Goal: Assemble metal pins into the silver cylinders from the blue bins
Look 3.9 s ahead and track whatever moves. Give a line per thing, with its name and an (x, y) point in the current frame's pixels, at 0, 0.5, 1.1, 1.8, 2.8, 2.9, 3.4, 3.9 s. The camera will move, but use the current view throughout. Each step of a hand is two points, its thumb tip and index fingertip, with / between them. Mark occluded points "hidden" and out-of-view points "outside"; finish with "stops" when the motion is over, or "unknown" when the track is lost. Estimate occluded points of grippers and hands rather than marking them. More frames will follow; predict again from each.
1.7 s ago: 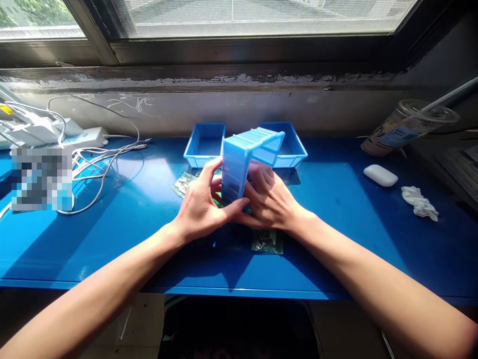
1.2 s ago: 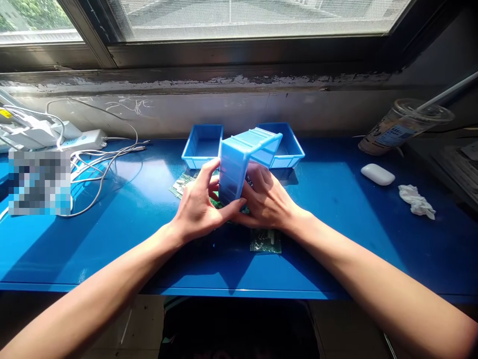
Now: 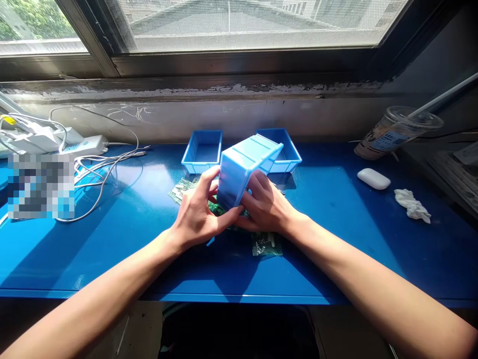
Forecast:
blue plastic bin: (246, 166) (247, 166) (249, 167) (250, 166) (219, 118) (216, 114) (243, 110) (244, 121)
pile of silver cylinders and metal pins: hidden hidden hidden (283, 198) (268, 204) stops
right hand: (227, 215)/(228, 194) (230, 212)/(232, 196) (227, 212)/(235, 196) (227, 214)/(233, 205) (270, 176)/(266, 183) (296, 155)/(288, 166) (287, 152)/(283, 151) (249, 148)/(241, 153)

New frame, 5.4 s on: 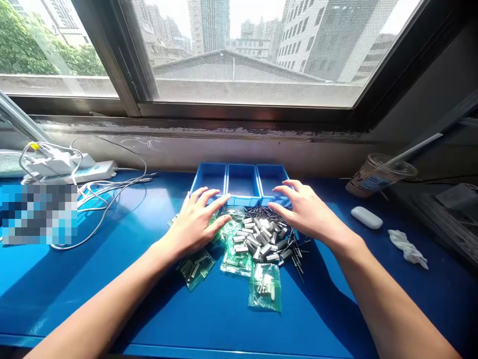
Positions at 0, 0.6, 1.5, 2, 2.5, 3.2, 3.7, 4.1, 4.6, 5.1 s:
thin metal pin: hidden hidden hidden (248, 213) (235, 229) (235, 215) (287, 188) hidden hidden hidden
left hand: (227, 217)/(229, 198) (221, 211)/(225, 200) (225, 217)/(230, 208) (230, 222)/(233, 211) (231, 226)/(229, 231) (228, 222)/(230, 217) (223, 219)/(226, 212) (217, 210)/(219, 205) (219, 213)/(220, 206) (222, 215)/(223, 208)
right hand: (271, 204)/(273, 192) (261, 212)/(259, 218) (268, 212)/(265, 218) (254, 214)/(253, 218) (237, 227)/(238, 229) (242, 211)/(244, 221) (296, 179)/(297, 189) (271, 209)/(272, 211) (272, 213)/(267, 218) (270, 201)/(266, 202)

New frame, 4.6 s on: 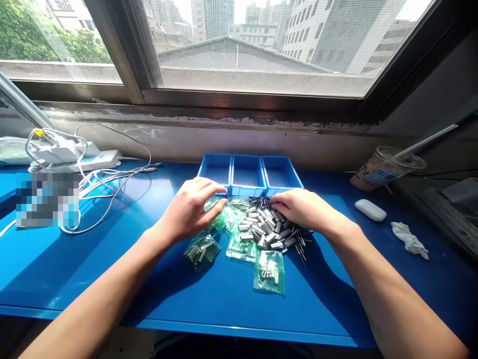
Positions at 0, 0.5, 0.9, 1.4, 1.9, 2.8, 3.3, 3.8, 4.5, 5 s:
thin metal pin: hidden (263, 190) (258, 195) (242, 205) (270, 188) hidden hidden hidden hidden hidden
small green bag of metal parts: hidden hidden hidden hidden hidden (187, 215) (187, 205) (185, 199) (242, 200) (239, 196)
left hand: (225, 200)/(226, 195) (228, 203)/(229, 197) (234, 208)/(235, 198) (237, 212)/(235, 213) (232, 210)/(235, 206) (205, 189)/(202, 185) (200, 221)/(194, 194) (199, 212)/(201, 194) (241, 211)/(234, 223) (238, 208)/(230, 223)
right hand: (276, 203)/(271, 208) (276, 190)/(271, 192) (272, 194)/(265, 196) (253, 205)/(249, 206) (273, 189)/(278, 192) (284, 175)/(285, 175) (251, 212)/(245, 205) (249, 209)/(244, 204) (238, 212)/(236, 211) (244, 204)/(242, 223)

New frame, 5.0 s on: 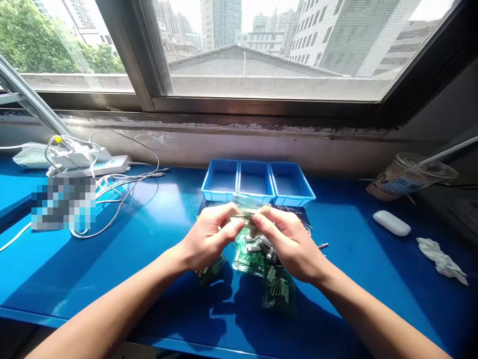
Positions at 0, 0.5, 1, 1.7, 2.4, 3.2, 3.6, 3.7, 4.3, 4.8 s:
small green bag of metal parts: (247, 207) (245, 211) (243, 211) (223, 176) stops
small green bag of metal parts: hidden hidden hidden hidden (216, 199) (240, 213) (241, 215) (241, 216) (242, 209) (205, 166)
left hand: (246, 220)/(237, 235) (246, 218)/(238, 239) (230, 213)/(246, 206) (203, 199)/(207, 199) (216, 201)/(221, 188) (248, 226)/(245, 195) (250, 224)/(243, 200) (253, 227)/(243, 206) (246, 224)/(243, 200) (201, 182)/(206, 169)
right hand: (253, 217)/(250, 237) (250, 220)/(242, 237) (285, 196)/(252, 213) (247, 226)/(239, 201) (289, 215)/(247, 205) (245, 223)/(243, 218) (243, 227)/(240, 224) (242, 229)/(241, 228) (241, 229)/(245, 230) (253, 208)/(251, 207)

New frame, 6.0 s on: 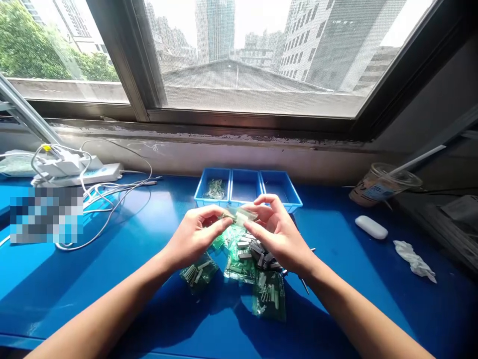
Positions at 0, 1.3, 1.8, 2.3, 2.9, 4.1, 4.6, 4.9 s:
small green bag of metal parts: (240, 215) (215, 188) (215, 188) (215, 188) hidden hidden hidden hidden
small green bag of metal parts: hidden hidden (184, 217) (180, 224) (214, 185) stops
left hand: (235, 219)/(234, 224) (150, 174)/(167, 180) (188, 227)/(187, 212) (174, 226)/(182, 219) (204, 192)/(203, 182) (202, 201)/(205, 201) (206, 225)/(206, 225) (207, 225)/(205, 227)
right hand: (244, 223)/(246, 208) (241, 224)/(235, 220) (246, 213)/(240, 211) (238, 230)/(232, 221) (238, 231)/(230, 222) (234, 221)/(231, 226) (227, 220)/(222, 226) (239, 221)/(230, 221)

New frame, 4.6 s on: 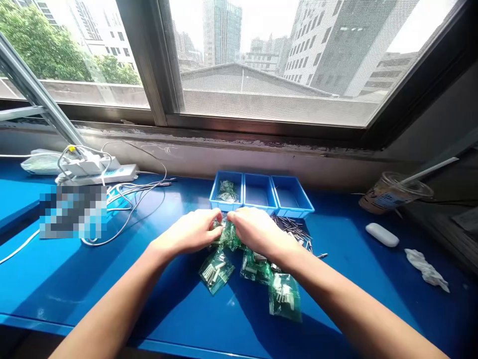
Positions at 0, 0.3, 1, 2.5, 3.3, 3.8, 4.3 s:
thin metal pin: hidden (243, 223) (293, 191) hidden hidden hidden hidden
silver cylinder: hidden hidden hidden (263, 238) (259, 235) (270, 218) (272, 199)
left hand: (220, 228)/(220, 227) (222, 228)/(219, 229) (222, 230)/(218, 220) (254, 247)/(257, 230) (254, 241)/(265, 229) unknown
right hand: (240, 223)/(235, 229) (255, 225)/(246, 225) (311, 190)/(308, 196) (265, 241)/(264, 241) (254, 240)/(250, 233) (271, 219)/(266, 209) (266, 200)/(263, 196)

